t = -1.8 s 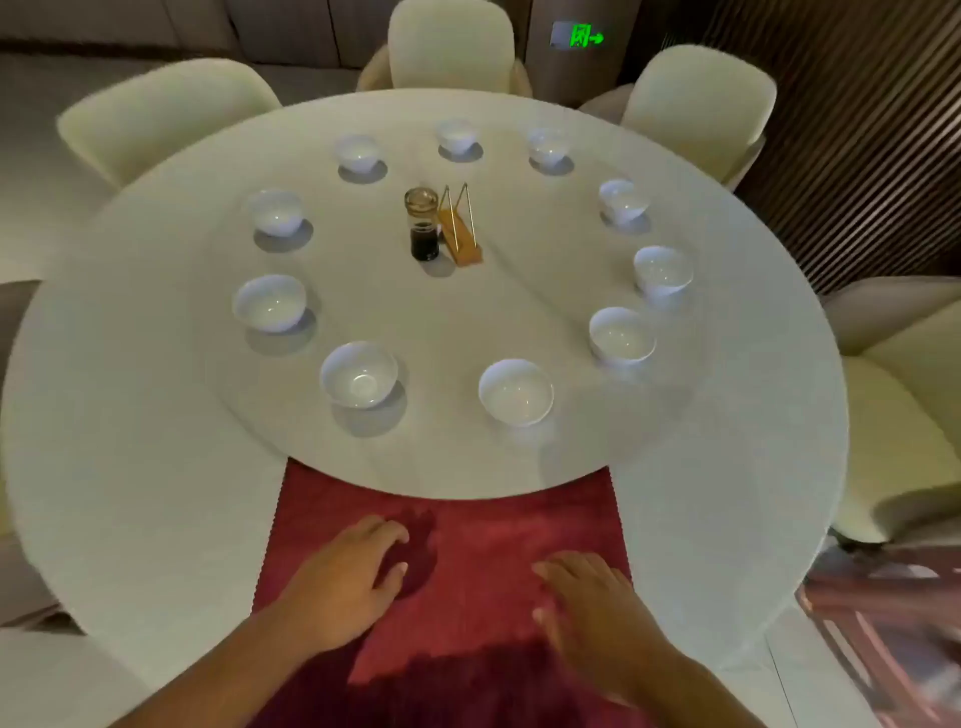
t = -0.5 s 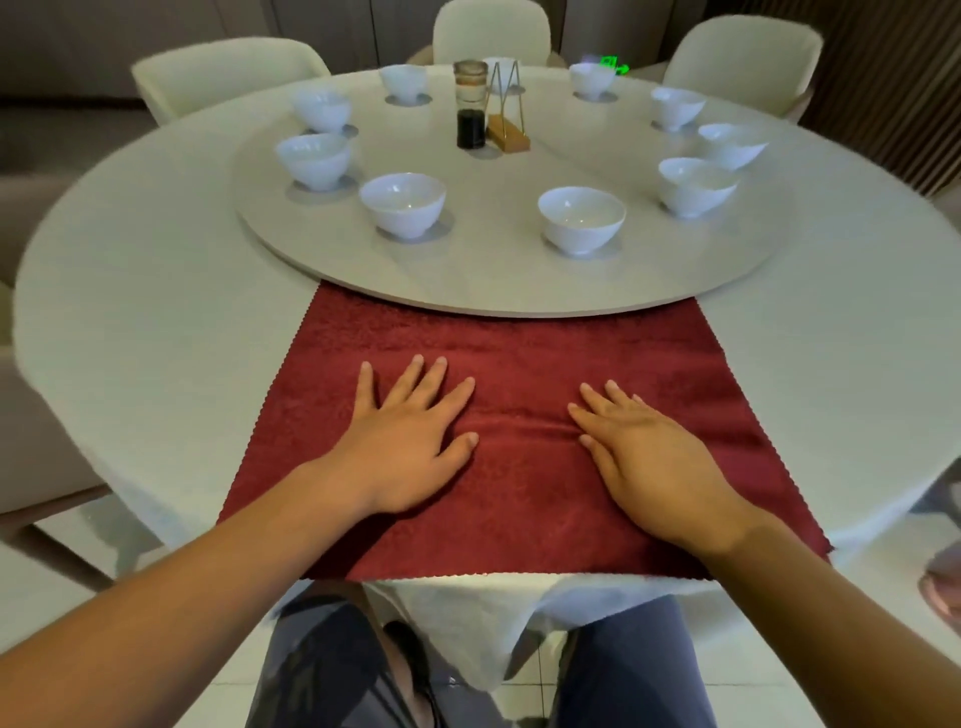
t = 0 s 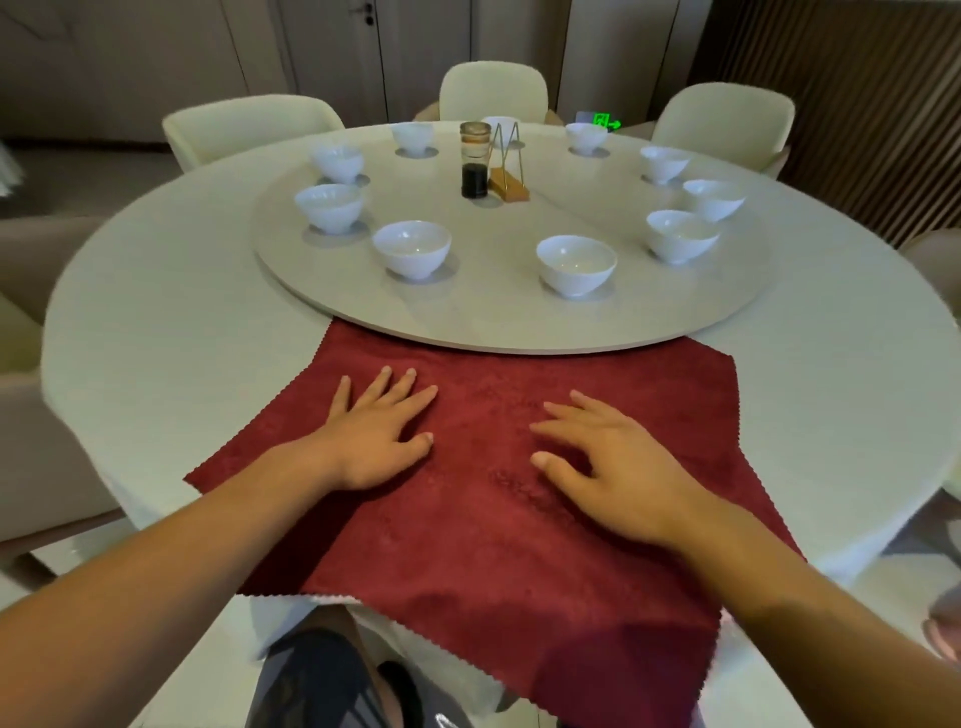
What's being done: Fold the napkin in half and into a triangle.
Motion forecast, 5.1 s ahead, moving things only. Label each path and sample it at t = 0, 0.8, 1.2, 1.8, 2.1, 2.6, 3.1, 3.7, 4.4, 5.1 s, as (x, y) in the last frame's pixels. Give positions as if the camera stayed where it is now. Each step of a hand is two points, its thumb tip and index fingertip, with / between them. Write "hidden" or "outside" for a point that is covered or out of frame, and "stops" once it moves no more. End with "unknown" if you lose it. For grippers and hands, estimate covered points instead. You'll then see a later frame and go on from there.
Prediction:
red cloth napkin: (495, 465) (501, 450) (514, 443) (521, 445) (521, 446) (520, 451) (516, 469) (506, 458) (494, 433) (487, 410)
left hand: (432, 433)/(436, 381) (454, 453)/(459, 399) (512, 531)/(516, 515) (513, 548)/(509, 527) (518, 617)/(524, 549) (537, 555)/(510, 539) (484, 466)/(477, 467) (493, 519)/(496, 437) (495, 455)/(492, 397) (489, 450)/(480, 401)
right hand: (534, 454)/(526, 420) (520, 487)/(522, 446) (541, 549)/(549, 540) (538, 604)/(550, 590) (542, 615)/(550, 587) (562, 531)/(575, 543) (561, 469)/(579, 484) (530, 482)/(529, 476) (498, 419)/(498, 375) (501, 422)/(496, 383)

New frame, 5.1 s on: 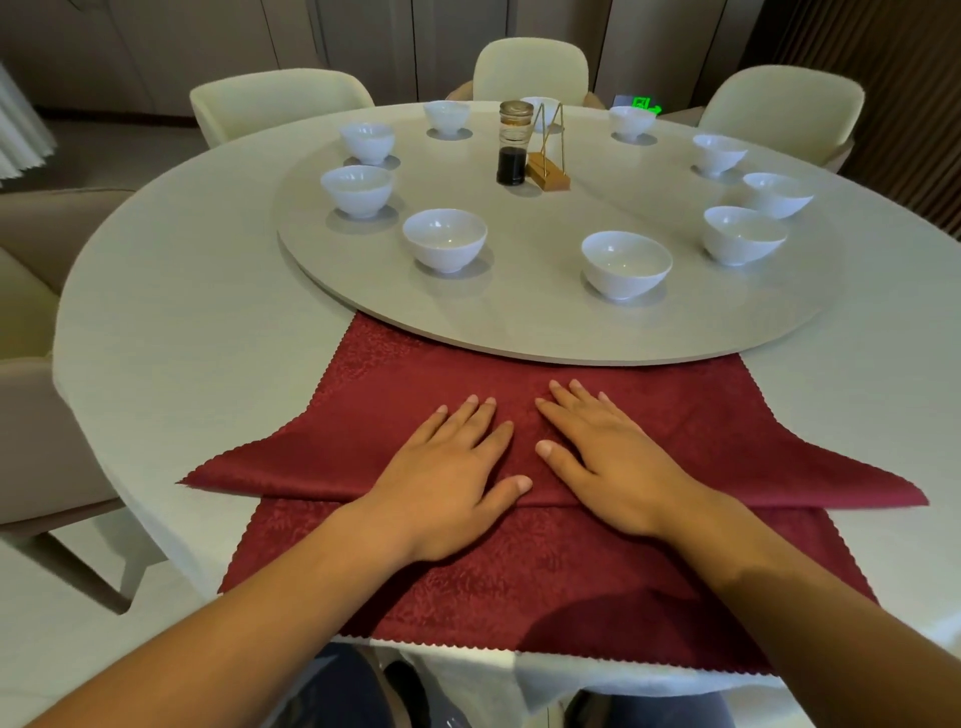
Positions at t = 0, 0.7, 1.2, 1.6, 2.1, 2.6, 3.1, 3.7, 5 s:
red cloth napkin: (526, 431) (553, 425) (556, 470) (556, 464) (553, 465) (564, 468) (574, 468) (612, 461) (550, 472)
left hand: (527, 480)/(514, 416) (537, 496)/(526, 470) (554, 537)/(541, 472) (546, 534)/(530, 450) (544, 504)/(529, 435) (559, 523)/(526, 434) (581, 539)/(528, 438) (614, 493)/(608, 409) (452, 518)/(455, 443)
right hand: (540, 444)/(533, 396) (588, 488)/(582, 475) (593, 561)/(584, 520) (591, 557)/(574, 484) (570, 523)/(572, 450) (740, 516)/(772, 464) (580, 509)/(606, 440) (744, 506)/(797, 455) (717, 528)/(728, 535)

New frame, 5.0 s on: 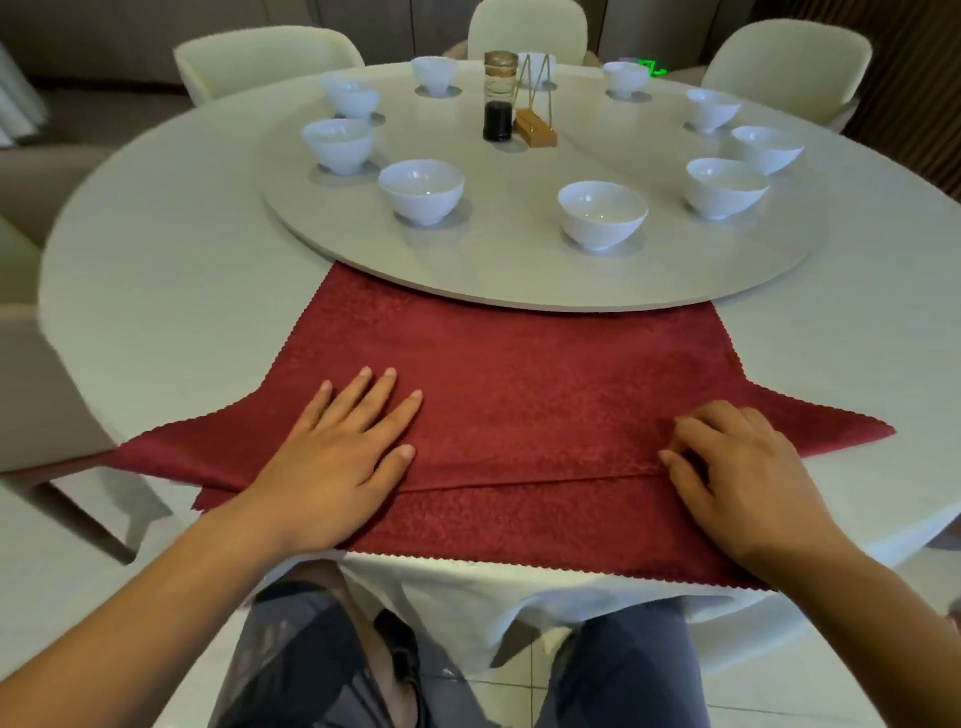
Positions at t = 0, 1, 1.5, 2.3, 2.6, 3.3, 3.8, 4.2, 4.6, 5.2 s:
red cloth napkin: (510, 405) (436, 404) (435, 402) (492, 408) (500, 411) (507, 419) (513, 434) (519, 432) stops
left hand: (409, 442)/(421, 380) (294, 439)/(305, 366) (375, 458)/(388, 414) (509, 509)/(515, 482) (495, 493)/(492, 500) (554, 513)/(541, 533) (509, 558)/(484, 567) (544, 524)/(561, 424) (538, 531)/(551, 421) (536, 518)/(539, 413)
right hand: (670, 459)/(680, 465) (432, 456)/(444, 389) (427, 455)/(442, 387) (516, 501)/(521, 503) (637, 525)/(627, 514) (772, 469)/(781, 471) (644, 339)/(661, 353) (583, 335)/(601, 347) (599, 349)/(620, 353) (597, 336)/(616, 351)

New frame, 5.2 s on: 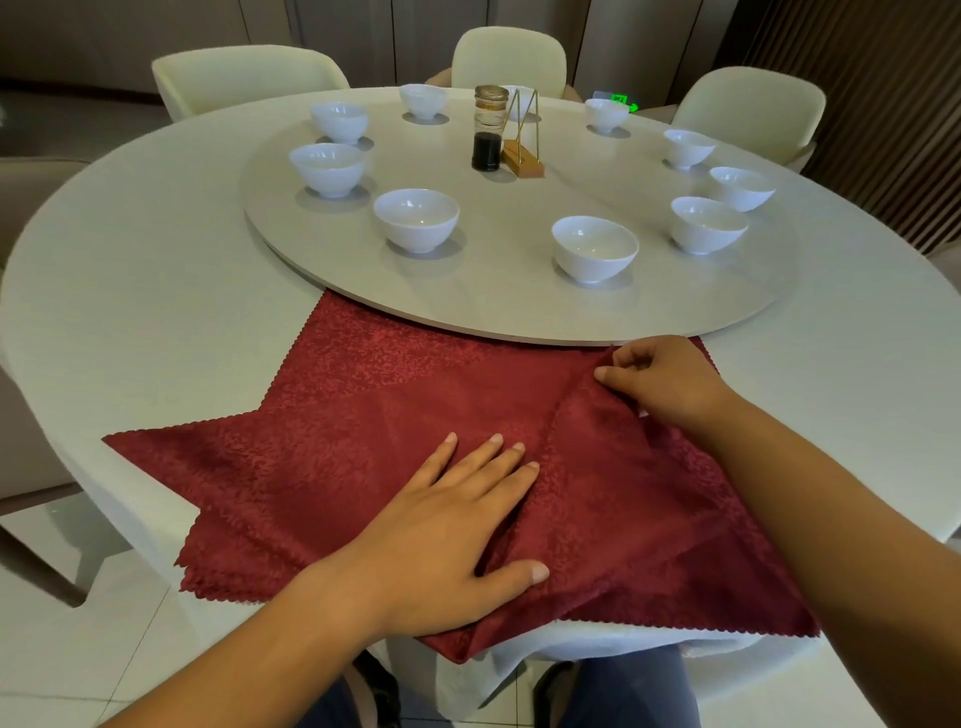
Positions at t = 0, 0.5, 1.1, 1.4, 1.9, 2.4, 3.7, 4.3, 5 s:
red cloth napkin: (526, 473) (524, 470) (519, 458) (520, 456) (524, 460) (519, 457) (508, 489) (539, 492) (573, 496)
left hand: (549, 567)/(545, 453) (554, 556)/(557, 449) (543, 555)/(578, 490) (557, 572)/(560, 483) (556, 577)/(561, 480) (555, 577)/(557, 485) (494, 683)/(516, 611) (566, 643)/(590, 615) (573, 621)/(605, 615)
right hand: (596, 371)/(614, 387) (579, 364)/(590, 369) (569, 365)/(599, 360) (562, 509)/(557, 460) (684, 494)/(672, 428) (561, 392)/(556, 358) (570, 609)/(558, 581) (659, 566)/(636, 551) (617, 646)/(626, 611)

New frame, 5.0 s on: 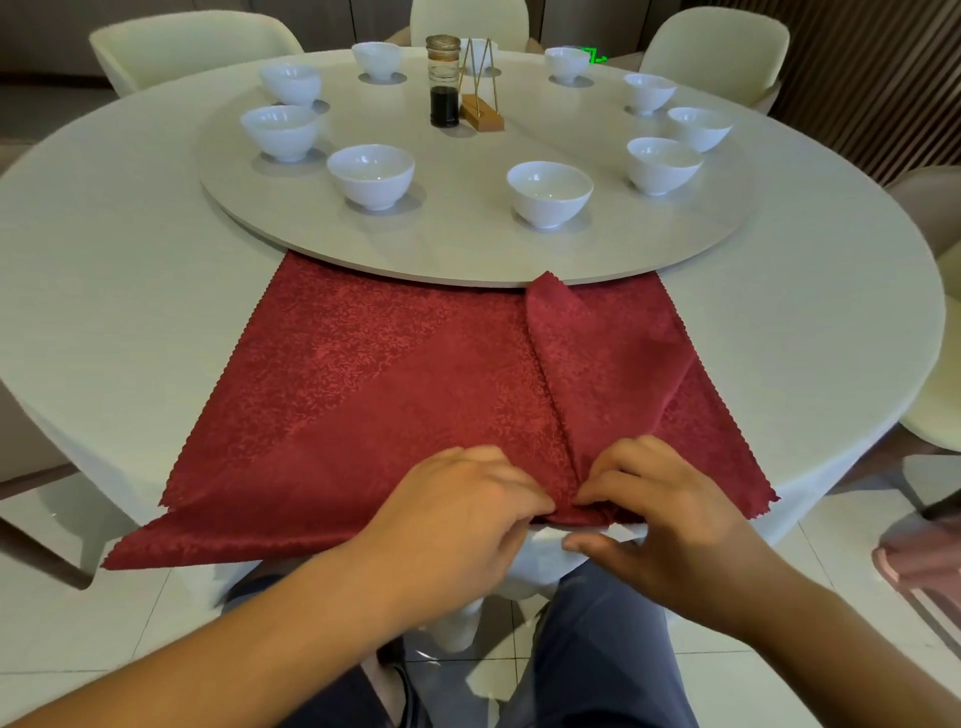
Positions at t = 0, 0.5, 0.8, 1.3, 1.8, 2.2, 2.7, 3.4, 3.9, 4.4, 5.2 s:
red cloth napkin: (526, 413) (572, 420) (579, 395) (566, 388) (561, 384) (559, 381) (558, 385) (479, 388) (480, 389) (480, 382) (496, 382)
left hand: (528, 519)/(558, 514) (471, 448)/(485, 448) (505, 374)/(502, 375) (494, 339)/(492, 324) (463, 284)/(452, 341) (477, 410)/(440, 371) (472, 398)/(410, 431) (428, 430)/(388, 395) (405, 380)/(391, 342) (547, 459)/(526, 388) (529, 448)/(522, 374)
right hand: (567, 536)/(578, 510) (670, 478)/(667, 479) (643, 454)/(660, 483) (642, 461)/(673, 472) (637, 485)/(644, 471) (628, 469)/(658, 478) (622, 458)/(656, 475) (589, 437)/(587, 435) (565, 429)/(582, 438) (570, 433)/(586, 439) (620, 466)/(621, 470)

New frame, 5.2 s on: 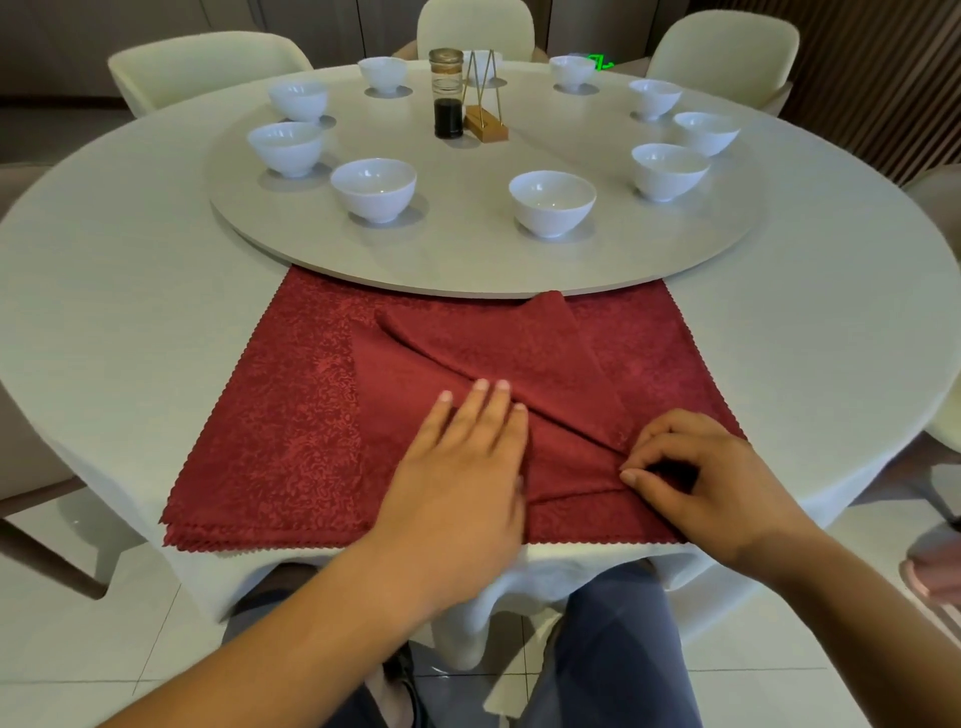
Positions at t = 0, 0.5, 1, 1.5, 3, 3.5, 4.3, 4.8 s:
red cloth napkin: (495, 398) (488, 396) (480, 404) (475, 387) (477, 393) (480, 394) (506, 448) (490, 444)
left hand: (528, 467)/(522, 389) (518, 464)/(495, 392) (453, 477)/(437, 387) (524, 461)/(542, 388) (559, 510)/(551, 478) (556, 469)/(541, 469) (491, 426)/(518, 456) (414, 412)/(424, 380)
right hand: (625, 483)/(626, 488) (624, 486)/(631, 493) (602, 465)/(601, 467) (552, 437)/(543, 432) (597, 508)/(590, 473) (600, 493)/(589, 468) (587, 467)/(574, 469) (555, 387)/(553, 385)

